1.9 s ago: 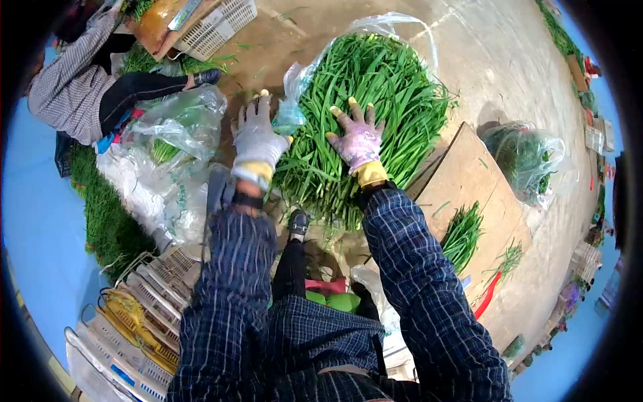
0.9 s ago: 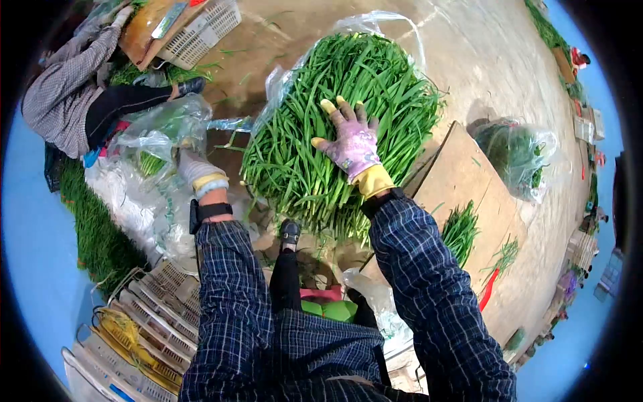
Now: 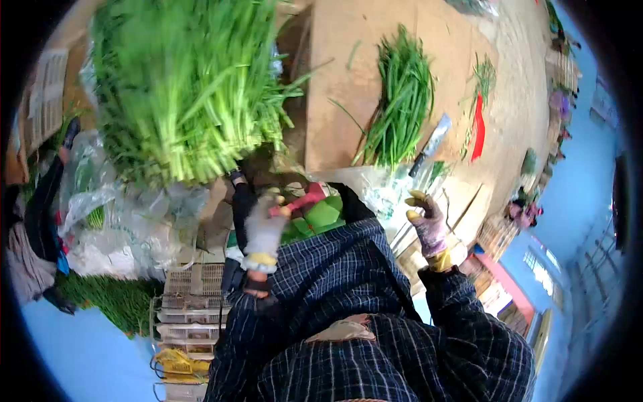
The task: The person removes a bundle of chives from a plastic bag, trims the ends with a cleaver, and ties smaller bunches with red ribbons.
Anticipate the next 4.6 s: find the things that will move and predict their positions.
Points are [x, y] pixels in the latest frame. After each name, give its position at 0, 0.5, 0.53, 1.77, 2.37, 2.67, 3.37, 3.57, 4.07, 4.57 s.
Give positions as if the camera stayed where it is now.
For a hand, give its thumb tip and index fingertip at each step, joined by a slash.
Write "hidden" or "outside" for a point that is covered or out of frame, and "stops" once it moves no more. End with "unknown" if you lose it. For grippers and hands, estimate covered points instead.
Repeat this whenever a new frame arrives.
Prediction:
cleaver with black handle: [432, 144] [432, 144] [432, 144] [432, 144] [432, 144] [432, 144] [437, 139] [451, 132] [454, 136] [454, 136]
small bunch of trimmed chives: [400, 98] [400, 98] [400, 98] [400, 98] [400, 98] [400, 98] [400, 98] [400, 98] [420, 136] [411, 121]
empty clear plastic bag: [382, 193] [382, 193] [376, 189] [344, 170] [355, 175] [357, 158] [375, 190] [390, 205] stops
left hand: [280, 206]/[266, 190] [332, 177]/[330, 169] [328, 177]/[326, 169] [291, 166]/[285, 165] [305, 150]/[295, 146] [267, 126]/[261, 123] [325, 169]/[314, 149] [329, 168]/[317, 146] [399, 143]/[387, 109] [385, 132]/[374, 97]
right hand: [402, 216]/[412, 188] [392, 191]/[391, 184] [394, 187]/[393, 180] [419, 172]/[418, 164] [366, 175]/[361, 159] [380, 199]/[376, 186] [419, 158]/[430, 149] [444, 153]/[451, 145] [410, 151]/[412, 148] [414, 157]/[413, 154]

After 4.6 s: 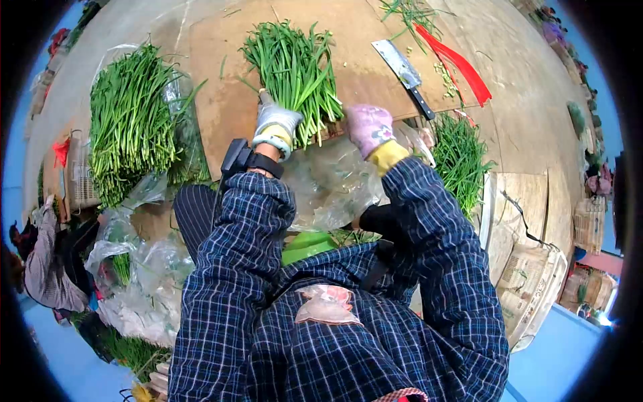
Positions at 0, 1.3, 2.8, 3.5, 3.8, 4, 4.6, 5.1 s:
small bunch of trimmed chives: [294, 78] [305, 33] [337, 66] [327, 64] stops
empty clear plastic bag: [332, 184] [332, 184] [332, 184] [330, 183] [330, 187] [343, 177] [190, 221] [190, 221]
left hand: [295, 113]/[260, 89] [308, 88]/[295, 58] [340, 73]/[322, 70] [272, 187]/[268, 183] [285, 187]/[282, 184] [304, 189]/[303, 186] [102, 144]/[92, 149] [131, 136]/[104, 131]
right hand: [352, 118]/[352, 119] [310, 83]/[304, 68] [333, 63]/[357, 60] [405, 205]/[400, 202] [363, 165]/[354, 149] [377, 143]/[376, 140] [133, 127]/[163, 109] [110, 117]/[141, 87]

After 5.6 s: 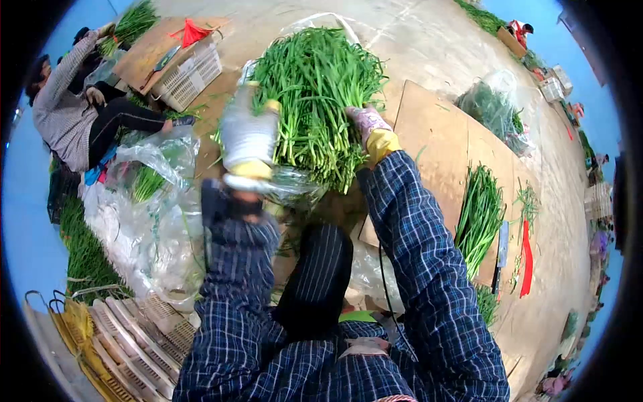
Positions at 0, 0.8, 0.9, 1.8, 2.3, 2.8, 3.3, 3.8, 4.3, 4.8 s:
large handful of leafy chives: [342, 116] [345, 113] [346, 116] [337, 111] [360, 105] [377, 122] [424, 128] [430, 192] [437, 200] [428, 203]
left hand: [273, 101]/[256, 84] [263, 112]/[260, 100] [273, 131]/[258, 130] [309, 140]/[303, 137] [308, 132]/[301, 125] [336, 165]/[335, 164] [428, 162]/[433, 178] [406, 230]/[394, 226] [424, 199]/[397, 192] [404, 190]/[385, 170]
right hand: [350, 122]/[345, 109] [342, 110]/[359, 111] [345, 122]/[367, 105] [314, 138]/[359, 111] [368, 125]/[369, 118] [390, 125]/[383, 126] [438, 177]/[434, 164] [424, 244]/[424, 243] [437, 223]/[464, 219] [463, 231]/[465, 228]

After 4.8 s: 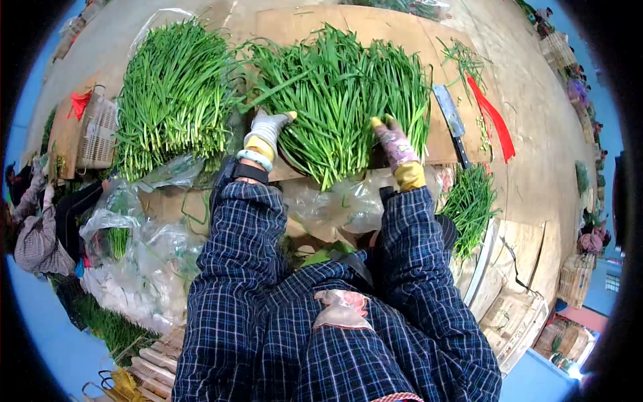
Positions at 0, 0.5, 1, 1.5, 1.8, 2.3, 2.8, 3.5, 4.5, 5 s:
small bunch of trimmed chives: [402, 95] [413, 92] [413, 104] stops
large handful of leafy chives: [323, 109] [323, 105] [321, 89] [312, 87] [305, 92] [313, 85] [325, 97] [314, 92] [339, 101] [328, 108]
few loose chive stalks: hidden hidden hidden hidden hidden [313, 13] [294, 15] [296, 23] [408, 28] [518, 123]
left hand: [291, 111]/[267, 104] [271, 112]/[246, 106] [302, 103]/[294, 74] [318, 122]/[319, 100] [317, 120]/[316, 99] [300, 78]/[279, 51] [337, 107]/[326, 92] [291, 76]/[262, 52] [348, 104]/[326, 52] unknown
right hand: [372, 118]/[384, 113] [403, 129]/[407, 118] [339, 22]/[346, 17] outside [299, 34]/[313, 33] outside outside outside unknown

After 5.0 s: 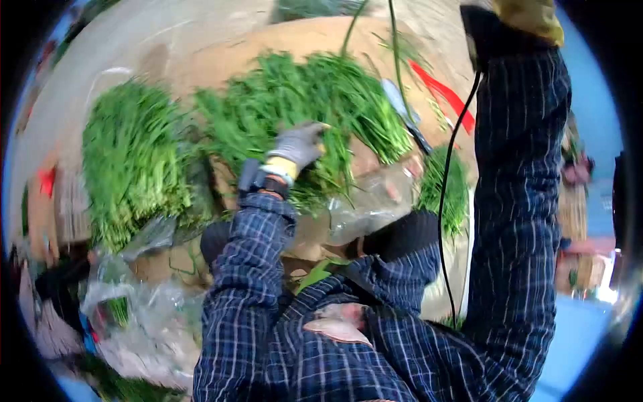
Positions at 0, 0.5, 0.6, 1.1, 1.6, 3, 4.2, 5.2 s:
large handful of leafy chives: [280, 134] [274, 141] [274, 141] [274, 141] [266, 142] [272, 93] [217, 103] [219, 99]
few loose chive stalks: [469, 98] [521, 140] [507, 152] hidden hidden hidden hidden hidden

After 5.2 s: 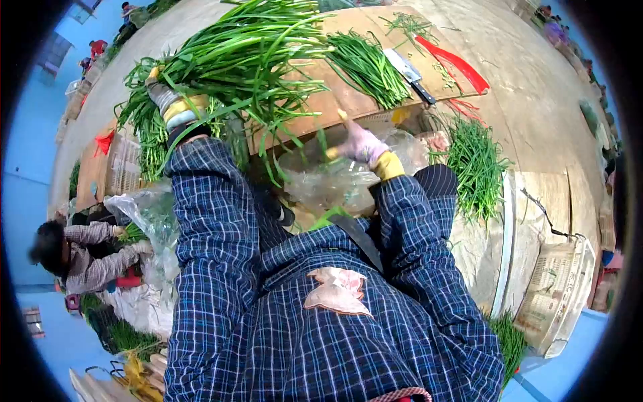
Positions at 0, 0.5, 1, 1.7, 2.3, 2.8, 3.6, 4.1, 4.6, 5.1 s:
large handful of leafy chives: [236, 62] [234, 64] [241, 55] [235, 80] [214, 89] [239, 97] [222, 106] [226, 106] [233, 99] [223, 81]
left hand: [151, 70]/[166, 54] [155, 57]/[168, 48] [150, 54]/[163, 44] [152, 77]/[164, 62] [134, 93]/[141, 78] [177, 69]/[189, 62] [135, 100]/[143, 76] [135, 98]/[145, 57] [147, 76]/[160, 63] [148, 52]/[159, 48]
right hand: [331, 152]/[343, 109] [352, 118]/[343, 116] [317, 91]/[303, 72] [320, 138]/[316, 115] [342, 151]/[343, 138] [308, 80]/[304, 79] [321, 117]/[320, 90] [337, 118]/[332, 119] [298, 104]/[286, 103] [327, 141]/[334, 105]

